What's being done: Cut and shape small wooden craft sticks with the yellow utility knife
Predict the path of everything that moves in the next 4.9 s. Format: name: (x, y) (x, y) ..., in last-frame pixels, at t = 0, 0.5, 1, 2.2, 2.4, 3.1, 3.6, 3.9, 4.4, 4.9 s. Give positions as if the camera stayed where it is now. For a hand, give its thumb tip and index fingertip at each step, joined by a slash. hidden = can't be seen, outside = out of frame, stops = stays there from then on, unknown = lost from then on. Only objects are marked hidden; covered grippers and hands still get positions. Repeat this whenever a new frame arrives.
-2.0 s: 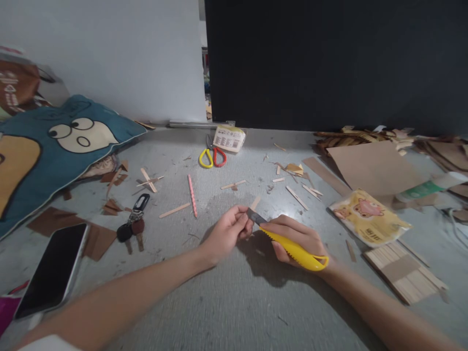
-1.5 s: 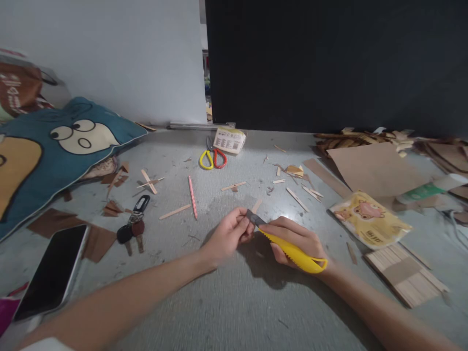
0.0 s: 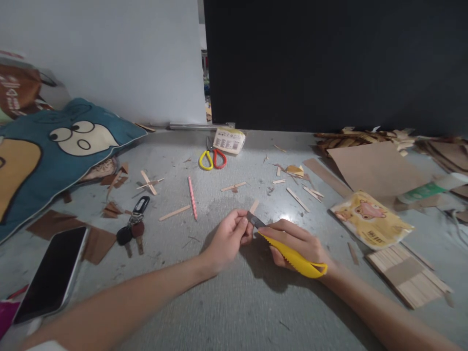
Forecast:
yellow and black utility knife: (290, 252) (297, 252) (291, 251) (306, 234) (308, 237) (295, 228) (298, 244) (294, 262) (291, 261) (288, 262)
flat wooden craft stick: (252, 211) (243, 206) (253, 211) (253, 211) (245, 207) (241, 201) (245, 207) (247, 208) stops
left hand: (254, 216)/(251, 220) (247, 209)/(246, 215) (253, 216)/(251, 223) (252, 216)/(248, 224) (247, 214)/(244, 220) (243, 210)/(243, 218) (248, 218)/(244, 226) (247, 220)/(245, 227) stops
right hand: (274, 244)/(259, 233) (279, 243)/(266, 231) (274, 246)/(261, 233) (289, 231)/(276, 212) (287, 232)/(279, 216) (272, 222)/(272, 209) (280, 232)/(273, 218) (273, 246)/(267, 230) (272, 245)/(265, 230) (272, 247)/(262, 232)

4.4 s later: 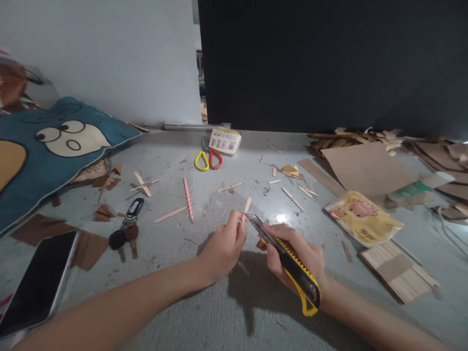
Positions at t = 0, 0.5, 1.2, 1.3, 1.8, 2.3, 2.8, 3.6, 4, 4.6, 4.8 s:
yellow and black utility knife: (287, 261) (284, 262) (281, 266) (281, 264) (279, 264) (285, 263) (284, 262) (296, 261) (300, 260) (295, 265) (293, 261)
left hand: (245, 222)/(246, 228) (245, 220)/(245, 230) (244, 220)/(246, 227) (245, 221)/(247, 227) (247, 223)/(249, 230) (245, 221)/(246, 229) (247, 222)/(248, 230) (248, 215)/(248, 228) stops

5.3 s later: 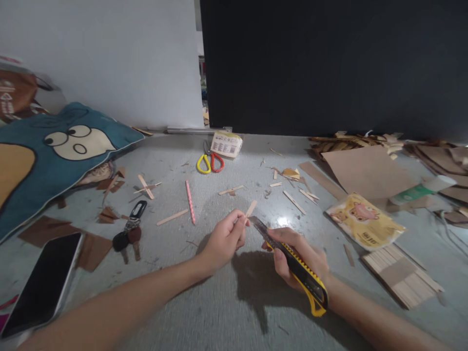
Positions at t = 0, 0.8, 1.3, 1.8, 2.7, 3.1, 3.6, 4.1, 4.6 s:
yellow and black utility knife: (292, 262) (270, 229) (266, 252) stops
flat wooden craft stick: (249, 212) (241, 206) (219, 192) (229, 196) (237, 200) (238, 200) (235, 200) (237, 202) (240, 203)
thin wooden stick: (231, 190) (231, 190) (226, 193) (242, 193) (240, 207) stops
left hand: (247, 216)/(247, 228) (240, 212)/(244, 212) (221, 195)/(222, 203) (230, 202)/(233, 207) (233, 208)/(238, 210) (235, 209)/(241, 204) (236, 210)/(241, 209) stops
right hand: (275, 249)/(266, 234) (280, 227)/(255, 216) (229, 193)/(227, 191) (245, 193)/(244, 197) (243, 209)/(238, 220) (243, 209)/(247, 225) (242, 211)/(243, 226) (242, 212)/(244, 227) (244, 216)/(247, 229)

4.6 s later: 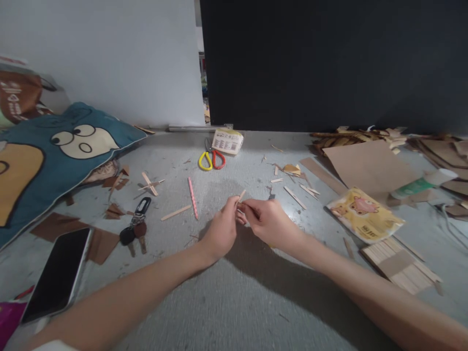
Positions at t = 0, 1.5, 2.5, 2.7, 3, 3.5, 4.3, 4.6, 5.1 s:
yellow and black utility knife: (271, 247) (270, 215) (275, 227) stops
flat wooden craft stick: (241, 198) (233, 191) (258, 193) stops
thin wooden stick: (241, 205) (255, 193) stops
left hand: (238, 208)/(244, 205) (234, 198)/(236, 204) (245, 208)/(252, 208) (245, 208)/(252, 208) (244, 211)/(252, 209) stops
right hand: (245, 211)/(248, 223) (270, 221)/(262, 205) (264, 217)/(258, 223) (264, 218)/(259, 224) (264, 217)/(257, 221) (266, 216)/(264, 228) (265, 218)/(265, 230) (264, 218)/(264, 229) (267, 217)/(259, 224)

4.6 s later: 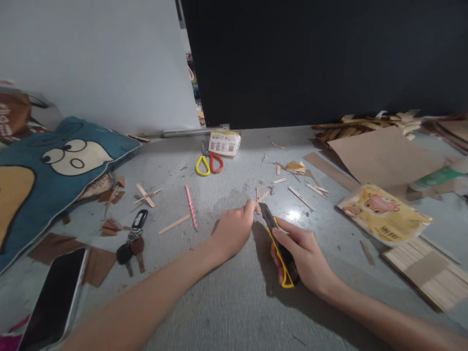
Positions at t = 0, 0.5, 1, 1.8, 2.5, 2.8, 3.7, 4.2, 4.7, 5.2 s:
flat wooden craft stick: (263, 197) (263, 199) (263, 199) (263, 199) (248, 192) (259, 199) stops
left hand: (244, 219)/(255, 213) (246, 218)/(255, 213) (246, 217)/(255, 213) (248, 218)/(253, 215) (243, 202)/(247, 208) (254, 208)/(257, 216) (251, 218)/(256, 217) (254, 208)/(254, 218) stops
right hand: (269, 227)/(269, 238) (271, 226)/(264, 232) (268, 227)/(267, 236) (265, 228)/(269, 242) (270, 232)/(273, 246) (271, 235)/(269, 245) (269, 232)/(270, 247) (267, 234)/(266, 245) (268, 235)/(270, 249) (267, 234)/(269, 248)

